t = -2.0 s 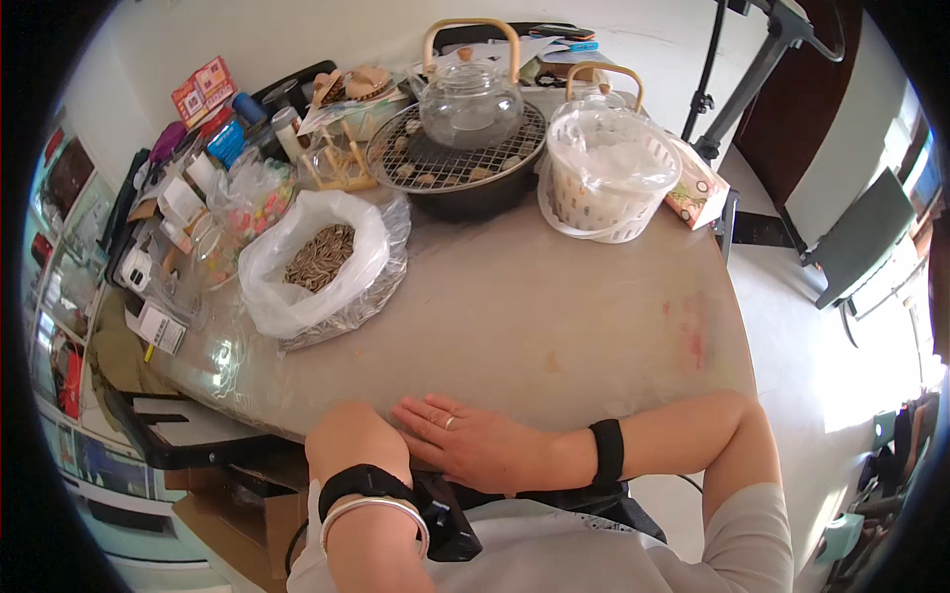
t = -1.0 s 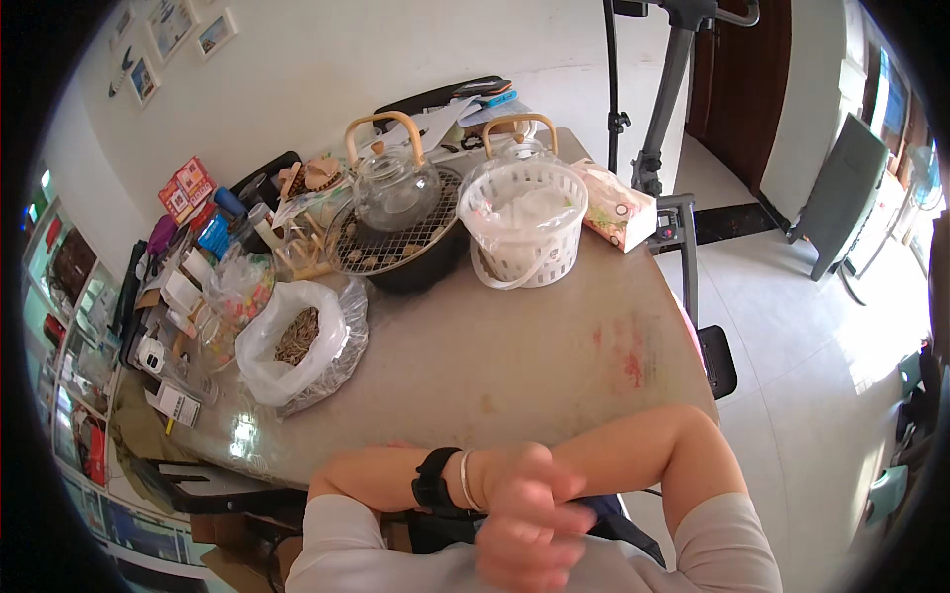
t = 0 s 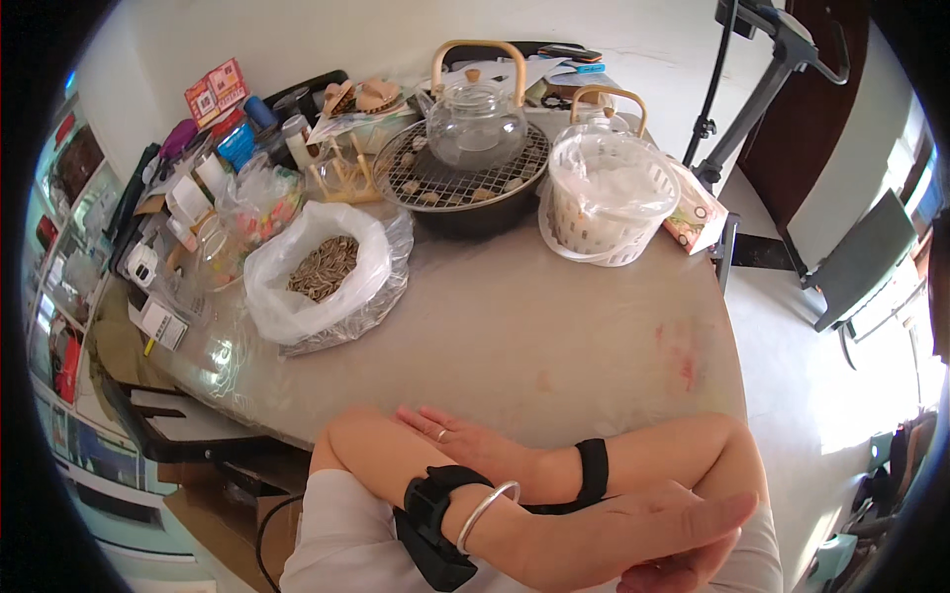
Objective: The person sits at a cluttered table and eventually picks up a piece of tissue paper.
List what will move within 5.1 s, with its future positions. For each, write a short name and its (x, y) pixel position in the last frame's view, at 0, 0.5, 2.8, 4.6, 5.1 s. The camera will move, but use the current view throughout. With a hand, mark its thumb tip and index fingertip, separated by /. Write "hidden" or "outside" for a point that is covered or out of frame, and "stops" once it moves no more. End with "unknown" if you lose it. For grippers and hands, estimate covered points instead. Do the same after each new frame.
left hand: (711, 571)/(645, 579) outside/(800, 574) unknown
right hand: (429, 484)/(390, 438) (417, 466)/(391, 419) (423, 475)/(396, 434) stops

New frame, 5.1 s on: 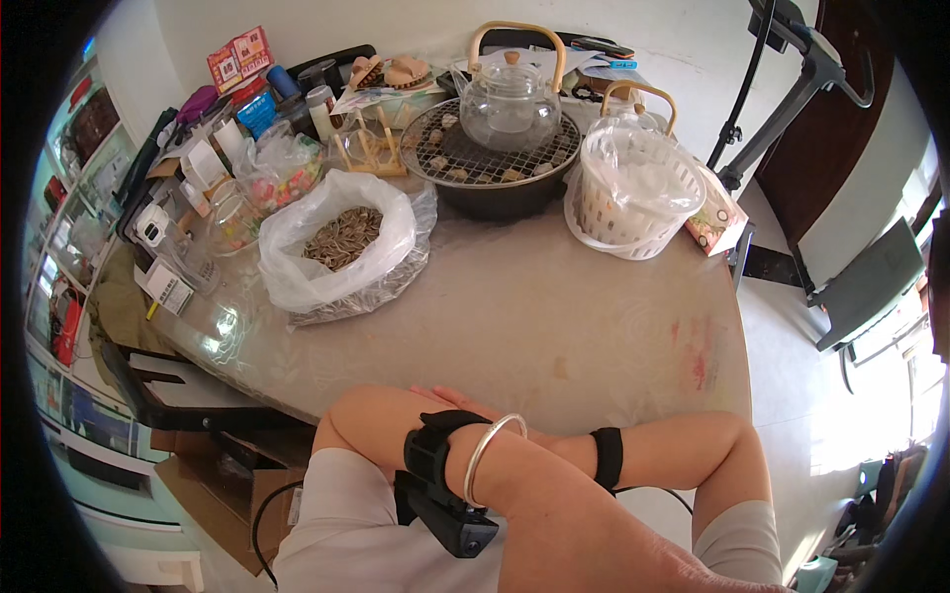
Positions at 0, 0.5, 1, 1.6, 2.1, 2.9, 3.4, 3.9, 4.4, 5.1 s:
plastic bag of sunflower seeds: (344, 245) (344, 245) (344, 245) (325, 242) (327, 256) stops
right hand: (432, 462)/(402, 419) (431, 418)/(404, 392) (421, 462)/(401, 424) (444, 467)/(407, 417) (439, 463)/(421, 422) (614, 314)/(608, 302) (716, 189)/(711, 185) (693, 207)/(694, 192) (692, 202)/(696, 189) (683, 200)/(685, 185)

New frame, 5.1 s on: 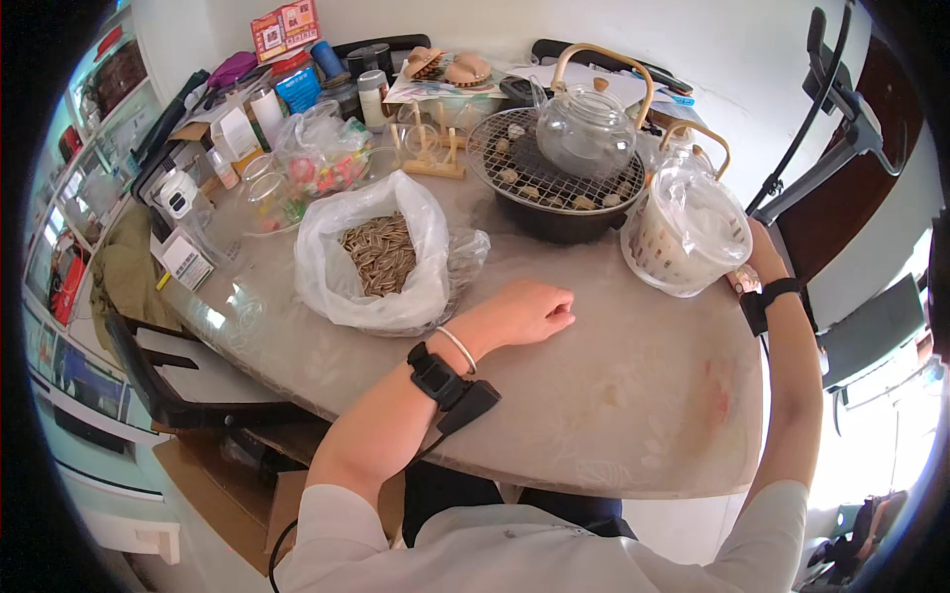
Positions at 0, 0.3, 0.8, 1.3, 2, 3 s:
white tissue sheet: hidden hidden hidden (744, 212) (755, 214) (768, 308)
right hand: (721, 238)/(723, 224) (726, 239)/(728, 227) (720, 237)/(724, 224) (741, 216)/(744, 215) (766, 193)/(767, 189) (734, 276)/(713, 259)

